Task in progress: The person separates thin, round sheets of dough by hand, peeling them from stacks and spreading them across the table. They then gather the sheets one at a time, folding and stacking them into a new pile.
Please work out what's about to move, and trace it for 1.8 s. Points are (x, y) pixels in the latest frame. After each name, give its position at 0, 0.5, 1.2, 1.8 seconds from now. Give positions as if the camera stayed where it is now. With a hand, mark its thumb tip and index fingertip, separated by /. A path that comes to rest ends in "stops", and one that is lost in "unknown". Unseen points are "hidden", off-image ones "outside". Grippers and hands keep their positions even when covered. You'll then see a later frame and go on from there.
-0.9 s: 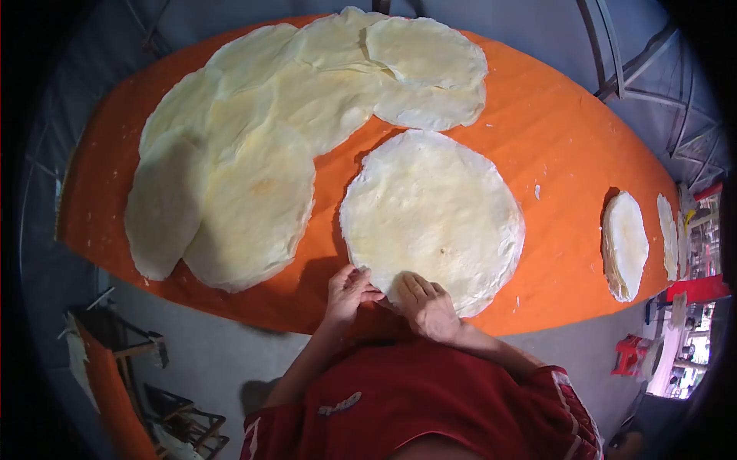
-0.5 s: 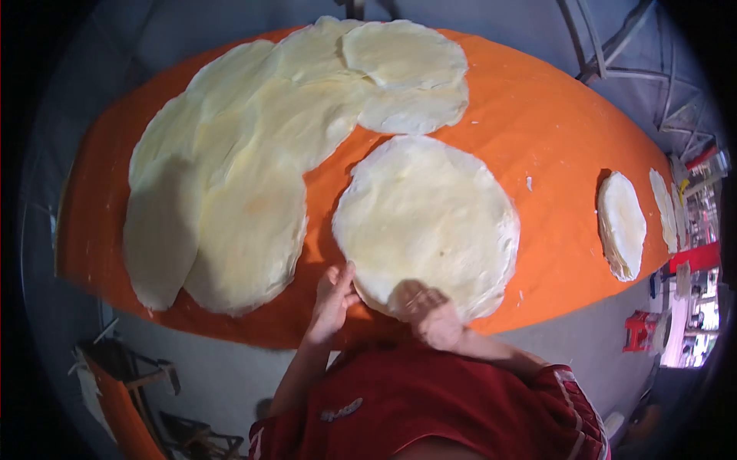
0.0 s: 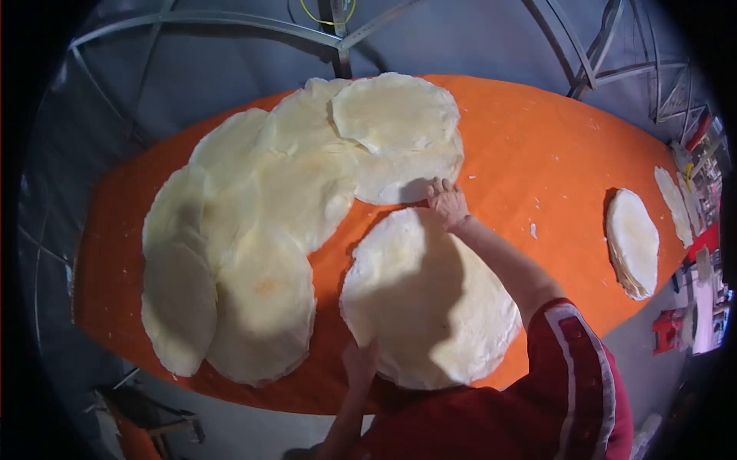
thin round dough sheet: (405, 170) (396, 134) (513, 235) (506, 236)
left hand: (376, 341)/(369, 338) (355, 341)/(340, 337) (462, 282)/(456, 262) (457, 283)/(446, 270)
right hand: (437, 207)/(435, 196) (451, 121)/(447, 121) (492, 308)/(483, 257) (486, 289)/(485, 262)

